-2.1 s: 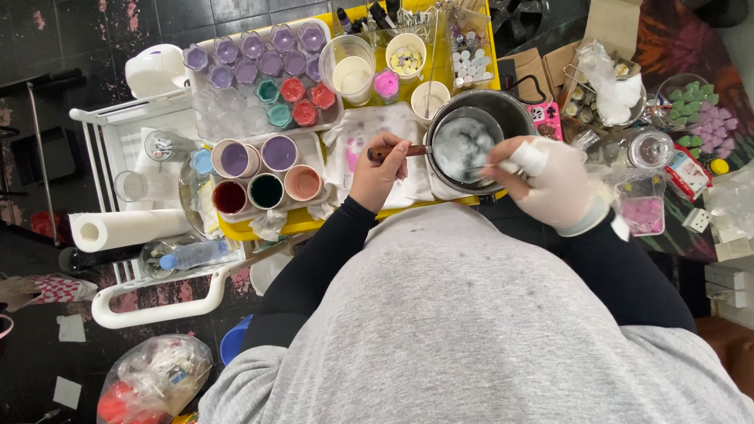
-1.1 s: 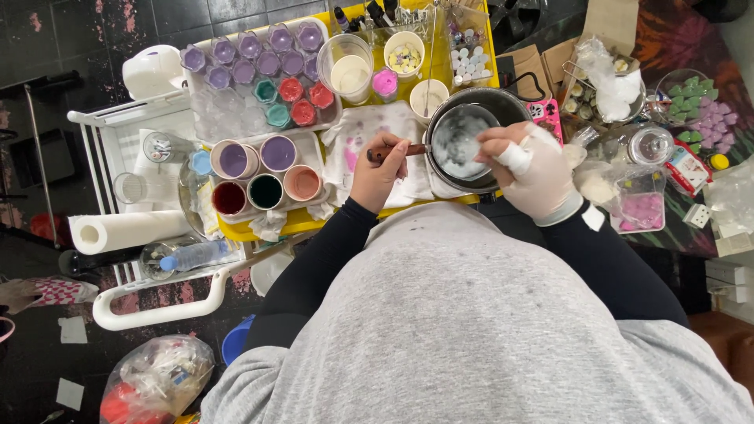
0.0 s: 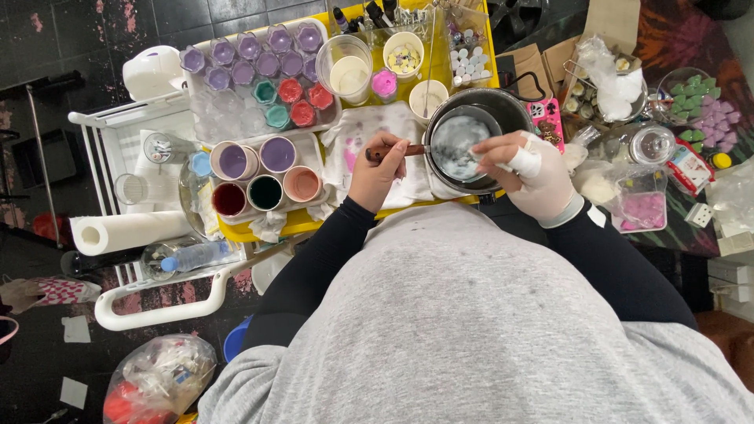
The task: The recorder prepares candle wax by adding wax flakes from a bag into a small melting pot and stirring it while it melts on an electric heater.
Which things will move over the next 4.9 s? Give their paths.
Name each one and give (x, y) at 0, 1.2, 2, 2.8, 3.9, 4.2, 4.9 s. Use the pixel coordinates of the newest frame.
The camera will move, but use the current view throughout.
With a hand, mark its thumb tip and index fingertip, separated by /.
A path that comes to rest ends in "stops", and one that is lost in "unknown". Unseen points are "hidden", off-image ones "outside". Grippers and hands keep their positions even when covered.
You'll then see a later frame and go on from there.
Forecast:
metal stirring spoon with white handle: (476, 154) (489, 131) (505, 136) (482, 173) (483, 179) (499, 172) (494, 168)
right hand: (480, 168)/(486, 162) (495, 142)/(505, 140) (511, 136)/(522, 137) (491, 194)/(488, 191) (489, 188)/(498, 189) (511, 167)/(520, 173) (503, 176)/(515, 181)

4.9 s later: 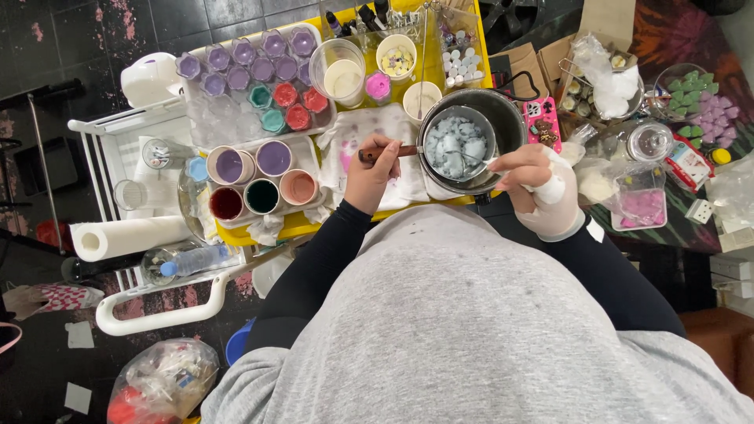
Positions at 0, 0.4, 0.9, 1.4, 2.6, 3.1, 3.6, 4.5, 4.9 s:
metal stirring spoon with white handle: (489, 168) (485, 160) (491, 153) (470, 160) (472, 170) (495, 143) (482, 159) (483, 151) (497, 149)
right hand: (498, 176)/(509, 181) (494, 170)/(502, 174) (490, 155)/(499, 152) (463, 167)/(469, 163) (472, 180)/(478, 172) (496, 154)/(508, 151) (486, 171)/(496, 171) (491, 165)/(503, 166) (501, 164)/(514, 166)

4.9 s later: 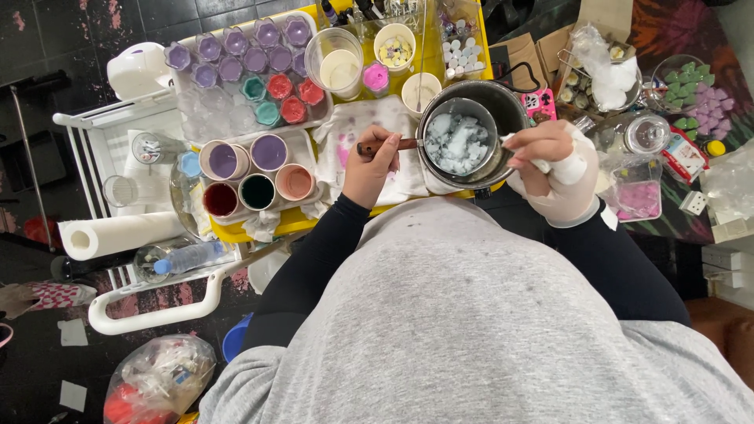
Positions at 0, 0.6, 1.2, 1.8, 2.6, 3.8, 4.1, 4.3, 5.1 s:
metal stirring spoon with white handle: (502, 140) (474, 171) (485, 157) (486, 157) (505, 127) (484, 153) (492, 164) (495, 167) (494, 143)
right hand: (506, 156)/(519, 158) (466, 182)/(476, 179) (480, 163)/(488, 156) (484, 162)/(494, 158) (509, 147)/(523, 144) (488, 171)/(496, 167) (493, 172)/(504, 171) (496, 174)/(508, 174) (495, 155)/(507, 155)

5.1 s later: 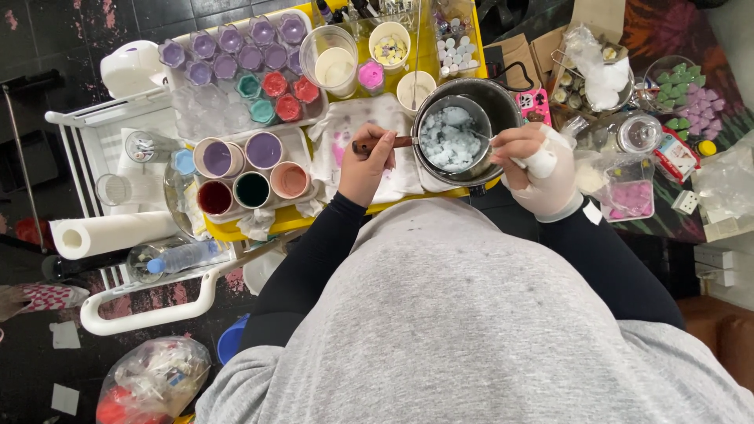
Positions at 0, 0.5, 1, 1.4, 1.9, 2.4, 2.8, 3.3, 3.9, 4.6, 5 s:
metal stirring spoon with white handle: (490, 140) (492, 132) (490, 134) (484, 139) (492, 140) (492, 149) (492, 140) (490, 144) (499, 135) (488, 157) (480, 149)
right hand: (491, 152)/(503, 152) (490, 146)/(503, 149) (490, 151)/(505, 152) (487, 150)/(495, 153) (490, 154)/(505, 154) (489, 156)/(504, 156) (490, 148)/(502, 151) (492, 154)/(505, 154) (516, 139)/(526, 137) (494, 170)/(508, 171) (483, 166)/(498, 165)

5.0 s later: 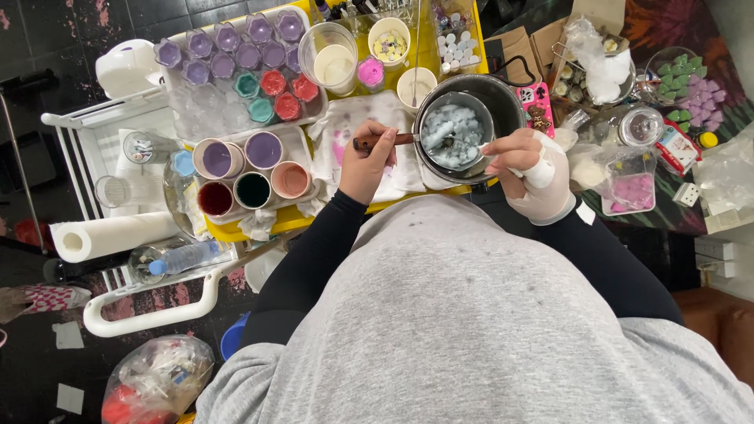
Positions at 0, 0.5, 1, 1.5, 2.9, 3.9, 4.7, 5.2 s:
metal stirring spoon with white handle: (481, 148) (470, 146) (484, 135) (472, 150) (471, 144) (482, 156) (467, 170) (482, 163)
right hand: (484, 165)/(499, 165) (468, 157)/(477, 156) (483, 148)/(490, 146) (476, 162)/(474, 158) (474, 164)/(470, 158) (480, 160)/(486, 150) (466, 180)/(467, 173) (479, 168)/(484, 162)

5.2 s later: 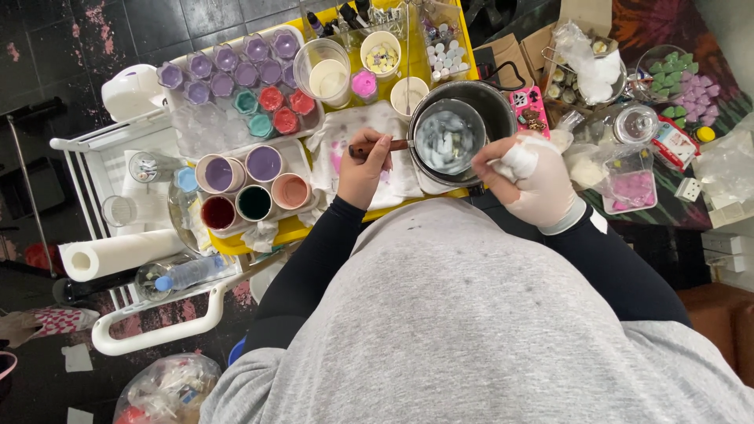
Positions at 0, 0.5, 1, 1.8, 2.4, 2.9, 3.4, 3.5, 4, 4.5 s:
metal stirring spoon with white handle: (478, 161) (479, 143) (469, 148) (484, 140) (484, 130) (461, 145) (460, 138) (467, 135) (462, 161) (489, 117)
right hand: (476, 167)/(480, 160) (477, 154)/(480, 148) (469, 162)/(467, 161) (488, 150)/(485, 146) (490, 143)/(486, 138) (468, 159)/(456, 154) (461, 152)/(465, 139) (466, 147)/(471, 137) (465, 172)/(467, 159) (497, 131)/(506, 124)

